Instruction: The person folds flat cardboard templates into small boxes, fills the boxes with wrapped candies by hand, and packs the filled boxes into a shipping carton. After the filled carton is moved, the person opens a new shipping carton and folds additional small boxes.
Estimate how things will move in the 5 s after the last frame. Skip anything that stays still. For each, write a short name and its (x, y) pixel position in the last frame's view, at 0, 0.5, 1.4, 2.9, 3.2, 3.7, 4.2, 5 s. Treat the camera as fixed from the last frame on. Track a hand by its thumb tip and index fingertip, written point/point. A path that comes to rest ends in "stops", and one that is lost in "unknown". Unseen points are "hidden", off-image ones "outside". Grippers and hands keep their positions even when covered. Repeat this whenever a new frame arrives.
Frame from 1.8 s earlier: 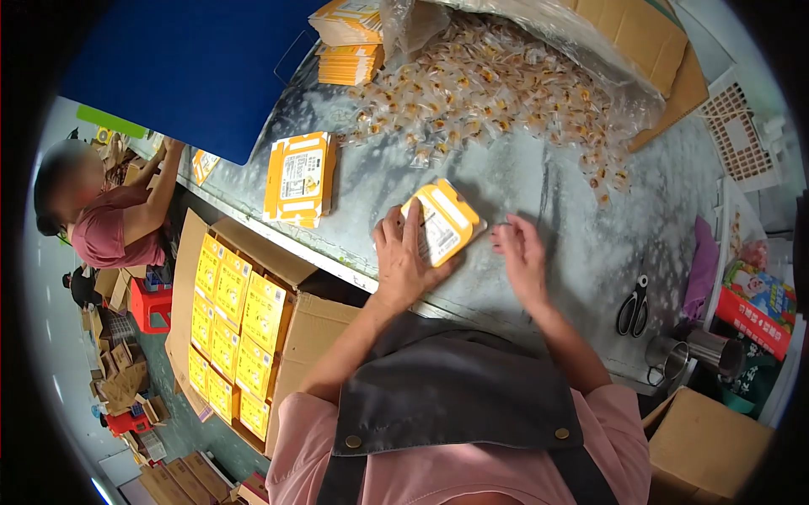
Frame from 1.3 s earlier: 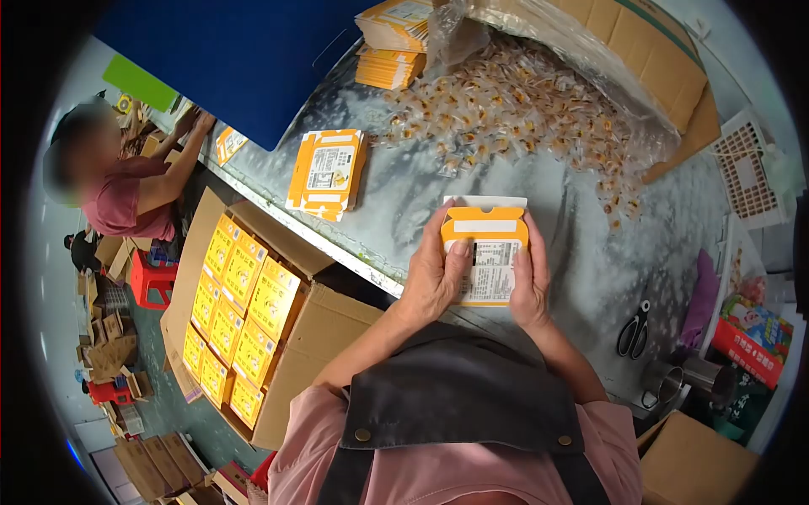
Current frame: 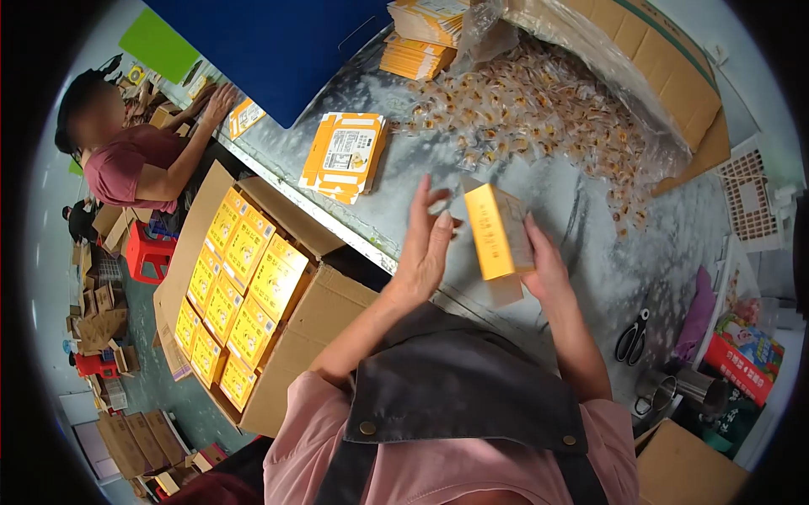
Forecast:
small yellow candy box: (498, 236) (446, 265) (224, 380) (228, 385) stops
cardboard carton of yellow boxes: (247, 306) (247, 306) (247, 306) (247, 306) (247, 306) (247, 306) (254, 320) (261, 305)
left hand: (449, 221)/(430, 178) (424, 307)/(428, 235) (240, 401)/(206, 371) unknown
right hand: (530, 222)/(505, 218) (449, 248)/(424, 245) (337, 296)/(335, 311) (437, 244)/(431, 241) (435, 246)/(428, 242) (442, 247)/(436, 242) (335, 272)/(335, 252) (330, 243)/(327, 228)

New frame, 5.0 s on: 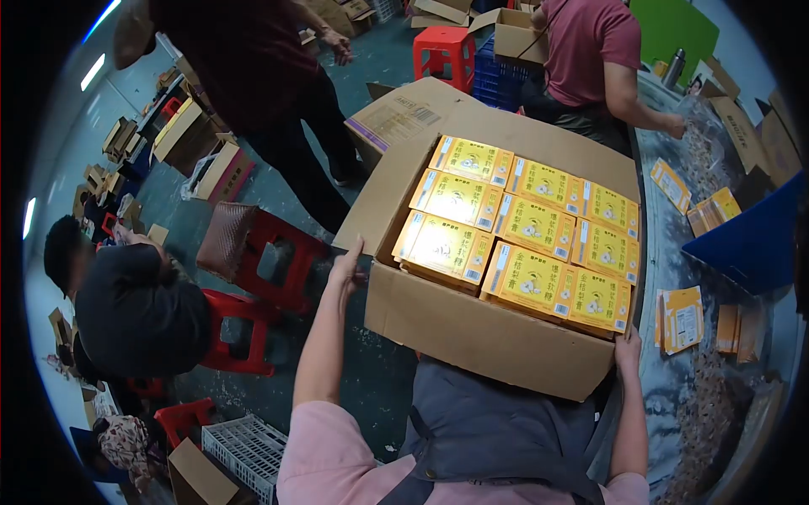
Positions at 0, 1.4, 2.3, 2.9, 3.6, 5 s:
cardboard carton of yellow boxes: (512, 246) (470, 258) (467, 254) (456, 260) (435, 226) (286, 70)
left hand: (363, 236)/(368, 245) (287, 252)/(294, 247) (543, 268)/(538, 228) (408, 201)/(384, 179) (333, 220)/(306, 211) (465, 173)/(457, 153)
right hand: (620, 333)/(626, 322) (612, 327)/(610, 321) (580, 331)/(597, 289) (580, 326)/(584, 306) (592, 250)/(592, 229) (542, 247)/(554, 230)

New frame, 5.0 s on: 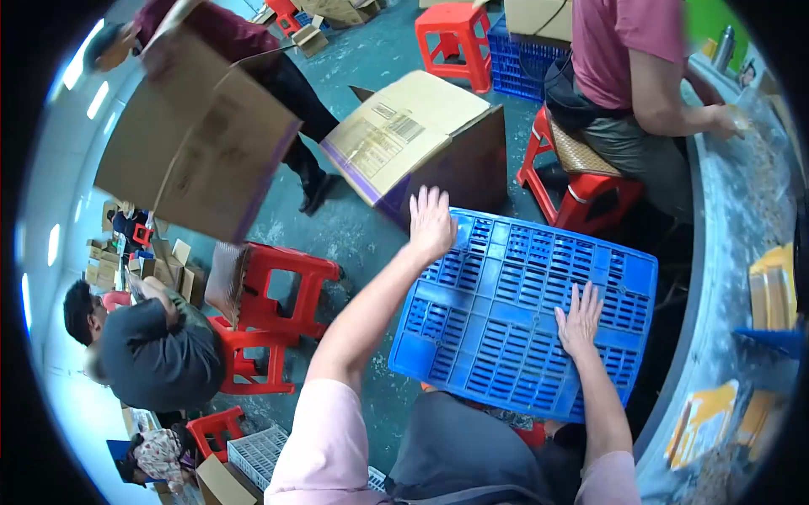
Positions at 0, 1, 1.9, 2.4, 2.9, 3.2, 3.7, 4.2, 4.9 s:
empty cardboard carton with purple print: (417, 145) (316, 159) outside outside (423, 465) (453, 457) (428, 445) (426, 482) (503, 392)
left hand: (454, 221)/(443, 192) (217, 111)/(220, 127) outside outside (356, 459)/(338, 432) (366, 451)/(354, 428) (392, 465)/(364, 445) outside (393, 433)/(397, 424)
right hand: (559, 310)/(578, 287) (560, 311)/(574, 288) (691, 462)/(686, 420) outside outside outside (514, 492)/outside outside (628, 434)/(626, 425)

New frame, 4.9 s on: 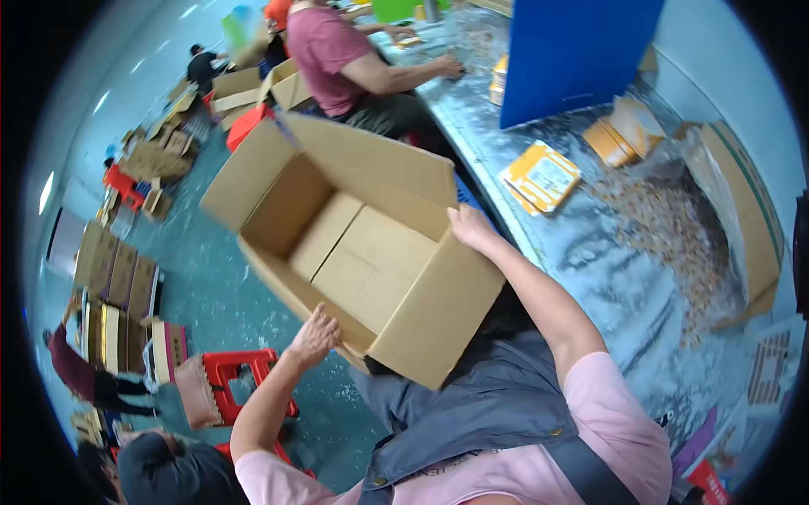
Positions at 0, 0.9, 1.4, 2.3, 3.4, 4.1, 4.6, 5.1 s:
empty cardboard carton with purple print: (360, 252) (359, 230) (364, 223) (369, 228) stops
small yellow candy box: (541, 177) (541, 177) (541, 177) (548, 180) (545, 181) (615, 266) (649, 309) (630, 307)
left hand: (335, 342)/(332, 333) (432, 266)/(424, 239) (438, 278)/(430, 253) (536, 199)/(534, 208) (526, 168)/(513, 165) (608, 257)/(599, 238) (644, 305)/(644, 276) (625, 294)/(625, 286)
right hand: (451, 209)/(458, 214) (594, 300)/(602, 281) (593, 297)/(600, 281) (559, 158)/(563, 167) (559, 190)/(567, 195) (624, 273)/(629, 270) (645, 321)/(665, 312) (638, 314)/(649, 301)

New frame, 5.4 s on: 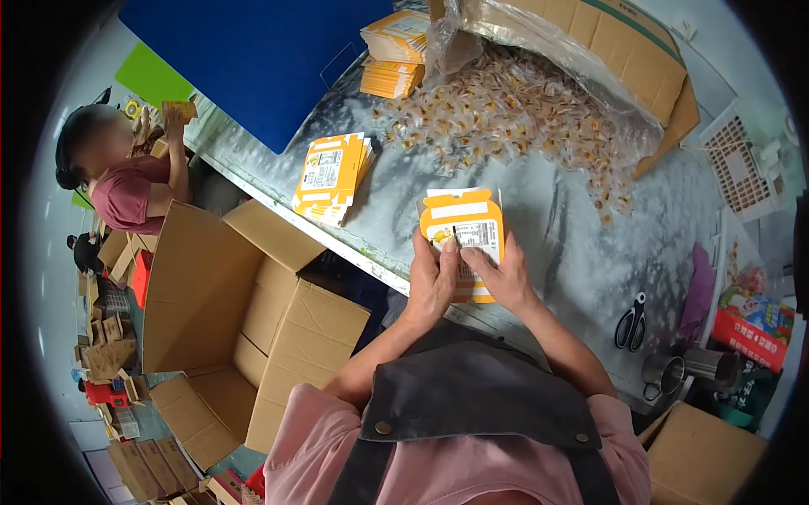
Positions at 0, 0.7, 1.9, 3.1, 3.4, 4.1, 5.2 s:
small yellow candy box: (463, 245) (466, 264) (477, 250) (451, 206) (451, 222) (439, 209) (436, 194)
handful of wrapped candies: hidden hidden hidden (562, 197) (532, 213) (528, 213) (531, 241)
left hand: (452, 242)/(437, 219) (435, 246)/(451, 252) (475, 271)/(458, 245) (419, 267)/(426, 207) (435, 269)/(439, 200) (426, 258)/(422, 187) (437, 251)/(417, 179)
right hand: (469, 253)/(483, 217) (499, 243)/(489, 247) (501, 235)/(513, 237) (561, 202)/(570, 181) (579, 204)/(577, 192) (540, 251)/(554, 222) (516, 163)/(520, 147)

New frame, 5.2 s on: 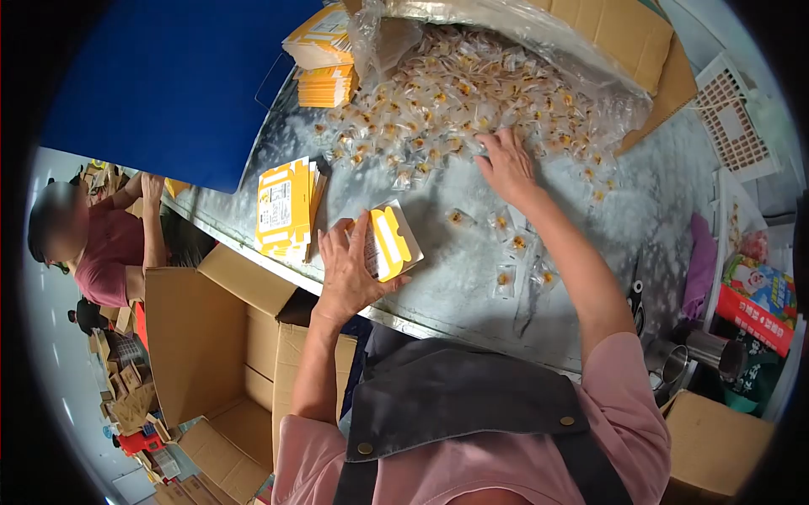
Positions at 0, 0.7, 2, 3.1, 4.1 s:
small yellow candy box: (379, 244) (389, 244) (435, 262) (426, 252) (304, 290)
handful of wrapped candies: (508, 246) (493, 251) (500, 254) hidden hidden
left hand: (403, 283)/(364, 212) (403, 286)/(378, 210) (444, 304)/(440, 225) (407, 249)/(372, 210) (287, 277)/(285, 273)
right hand: (480, 160)/(482, 140) (480, 260)/(479, 203) (507, 279)/(518, 236) (464, 226)/(465, 188) (293, 254)/(302, 252)

